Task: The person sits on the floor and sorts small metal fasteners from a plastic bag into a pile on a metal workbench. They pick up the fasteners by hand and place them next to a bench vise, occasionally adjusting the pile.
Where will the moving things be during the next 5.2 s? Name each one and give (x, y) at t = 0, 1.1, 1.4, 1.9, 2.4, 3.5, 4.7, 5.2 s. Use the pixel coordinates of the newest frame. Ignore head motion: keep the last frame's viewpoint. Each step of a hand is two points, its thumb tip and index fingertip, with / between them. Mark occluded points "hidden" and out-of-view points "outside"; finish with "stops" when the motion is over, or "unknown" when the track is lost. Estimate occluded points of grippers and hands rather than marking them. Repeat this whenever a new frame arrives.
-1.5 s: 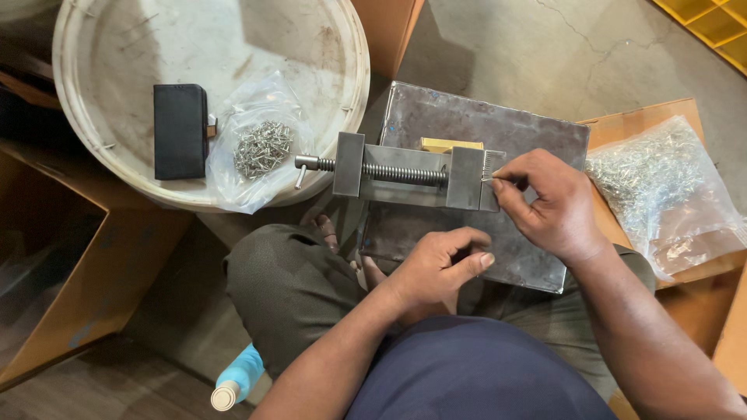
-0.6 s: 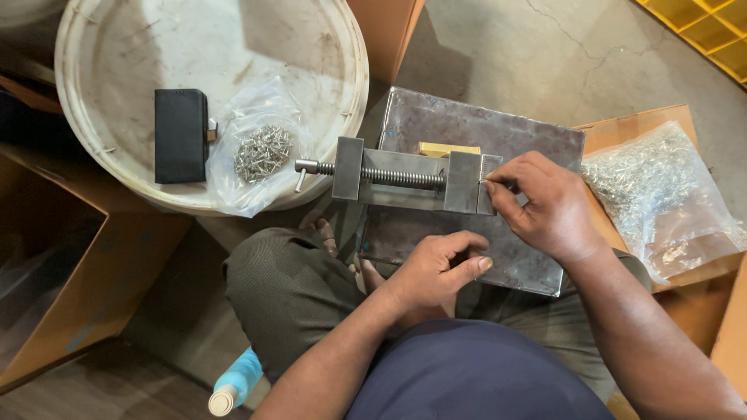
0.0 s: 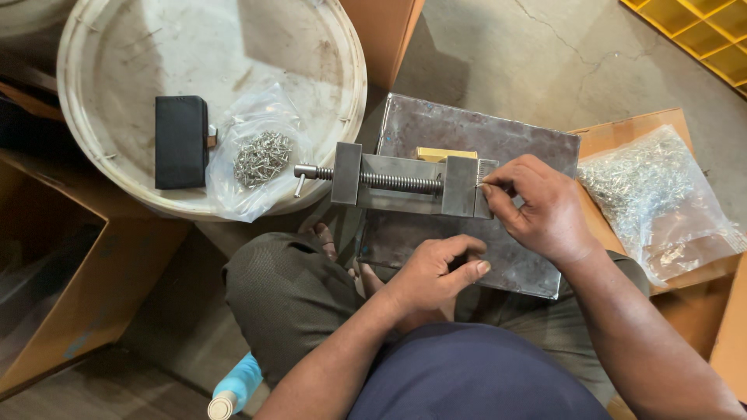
small silver pin: (480, 184) (475, 195) (471, 198) (471, 198) (471, 198) (471, 198) hidden hidden
small silver pin: hidden hidden hidden hidden (491, 239) (477, 205) hidden hidden
left hand: (485, 268)/(485, 252) (482, 267)/(483, 254) (482, 264)/(481, 250) (477, 261)/(477, 252) (478, 262)/(477, 236) (477, 267)/(478, 254) (467, 291)/(469, 282) (438, 268)/(438, 254)
right hand: (488, 188)/(492, 182) (484, 196)/(488, 190) (496, 194)/(495, 184) (498, 190)/(501, 180) (502, 240)/(496, 236) (490, 208)/(495, 203) (615, 245)/(620, 239) (639, 249)/(636, 243)

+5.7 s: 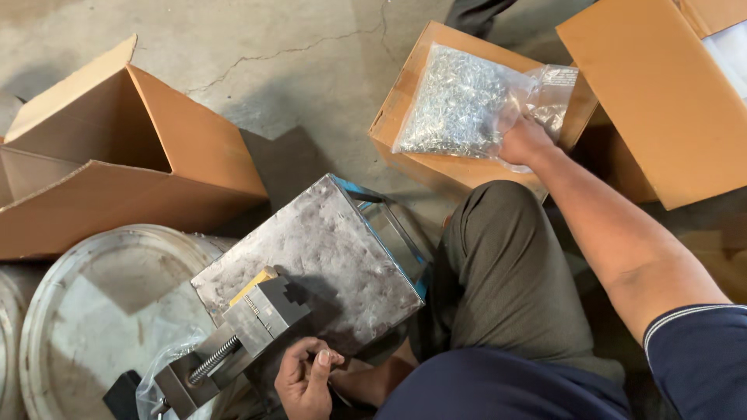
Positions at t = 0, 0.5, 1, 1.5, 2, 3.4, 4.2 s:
handful of small silver pins: hidden hidden (510, 129) (509, 134) (528, 115) (305, 283) (314, 270)
left hand: (324, 353)/(318, 342) (320, 352)/(316, 342) (317, 353)/(309, 342) (320, 352)/(313, 341) (319, 352)/(314, 341) (306, 372)/(300, 362) (312, 375)/(310, 349)
right hand: (489, 152)/(498, 119) (493, 157)/(497, 142) (518, 116)/(514, 119) (513, 113)/(505, 117) (540, 98)/(525, 102) (300, 285)/(294, 283) (311, 374)/(298, 378)

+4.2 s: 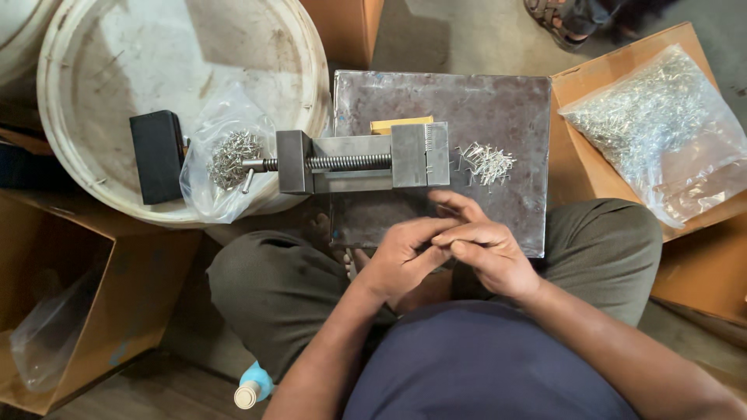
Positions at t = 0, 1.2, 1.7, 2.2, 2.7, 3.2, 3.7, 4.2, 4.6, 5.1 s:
small silver pin: hidden hidden hidden hidden hidden (455, 210) (448, 154) (438, 152) hidden hidden
left hand: (452, 249)/(457, 227) (452, 244)/(466, 250) (457, 246)/(470, 241) (465, 253)/(472, 240) (455, 234)/(464, 229) (449, 216)/(455, 223) (446, 215)/(454, 205) (448, 216)/(456, 204) (443, 217)/(449, 205) (442, 218)/(447, 206)
right hand: (458, 248)/(441, 243) (467, 246)/(456, 236) (465, 237)/(453, 228) (462, 241)/(451, 232) (469, 224)/(456, 217) (466, 215)/(459, 208) (464, 155)/(467, 146) (452, 164)/(447, 151) (487, 195)/(482, 184) (479, 196)/(477, 186)

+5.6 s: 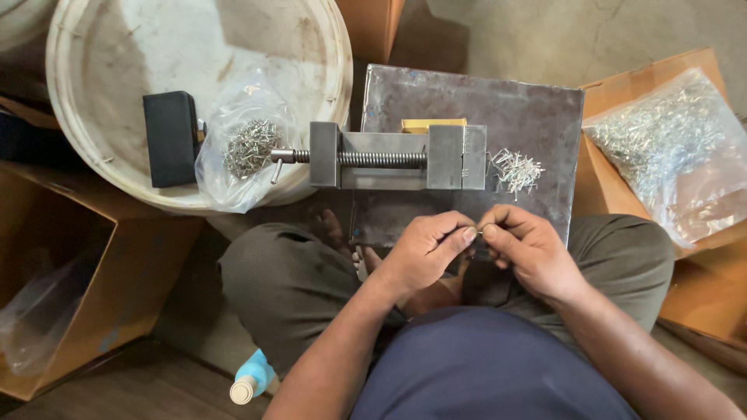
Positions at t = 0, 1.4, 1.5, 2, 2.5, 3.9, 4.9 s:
small silver pin: hidden hidden hidden (500, 204) (486, 229) (478, 175) hidden
left hand: (473, 233)/(477, 237) (471, 233)/(475, 224) (469, 232)/(475, 223) (467, 231)/(472, 222) (474, 233)/(477, 214) (472, 232)/(477, 219) (469, 236)/(474, 224)
right hand: (489, 230)/(481, 233) (512, 205)/(513, 192) (508, 205)/(509, 192) (506, 212)/(508, 202) (503, 225)/(495, 228) (488, 182)/(491, 174) (516, 204)/(514, 194)

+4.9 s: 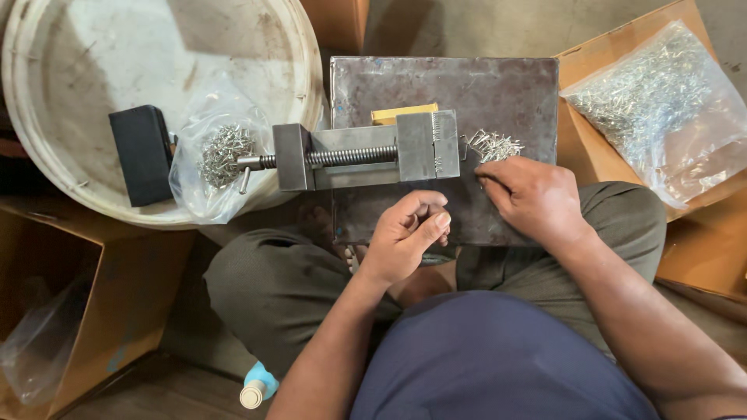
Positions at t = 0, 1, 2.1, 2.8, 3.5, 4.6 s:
left hand: (441, 221)/(445, 208) (447, 219)/(456, 211) (456, 228)/(459, 219) (455, 229)/(458, 216) (452, 234)/(455, 219) (442, 204)/(444, 197)
right hand: (484, 181)/(481, 172) (463, 202)/(465, 196) (494, 135)/(494, 128) (470, 180)/(463, 161) (474, 214)/(475, 200) (492, 185)/(491, 175)

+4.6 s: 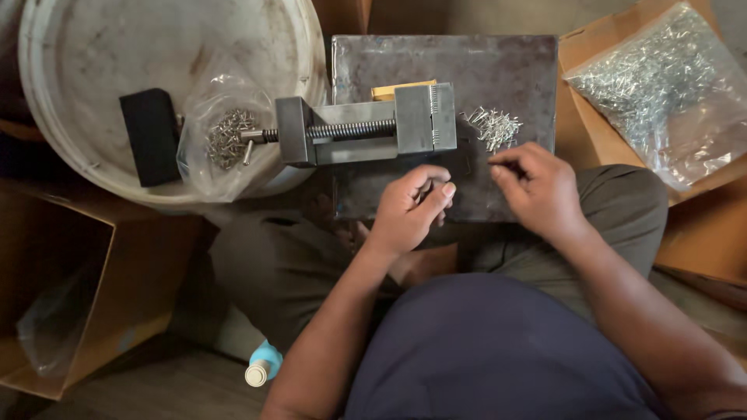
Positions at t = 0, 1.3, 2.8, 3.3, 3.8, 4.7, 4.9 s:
small silver pin: (490, 165) (477, 193) hidden hidden hidden hidden hidden
left hand: (449, 192)/(452, 187) (470, 194)/(471, 205) (466, 193)/(470, 200) (467, 193)/(471, 199) (465, 192)/(469, 196) (477, 203)/(474, 212) (478, 203)/(473, 209)
right hand: (499, 175)/(498, 165) (489, 183)/(485, 189) (492, 158)/(491, 146) (486, 169)/(479, 153) (488, 175)/(487, 166) (489, 164)/(484, 158) (488, 167)/(488, 158)

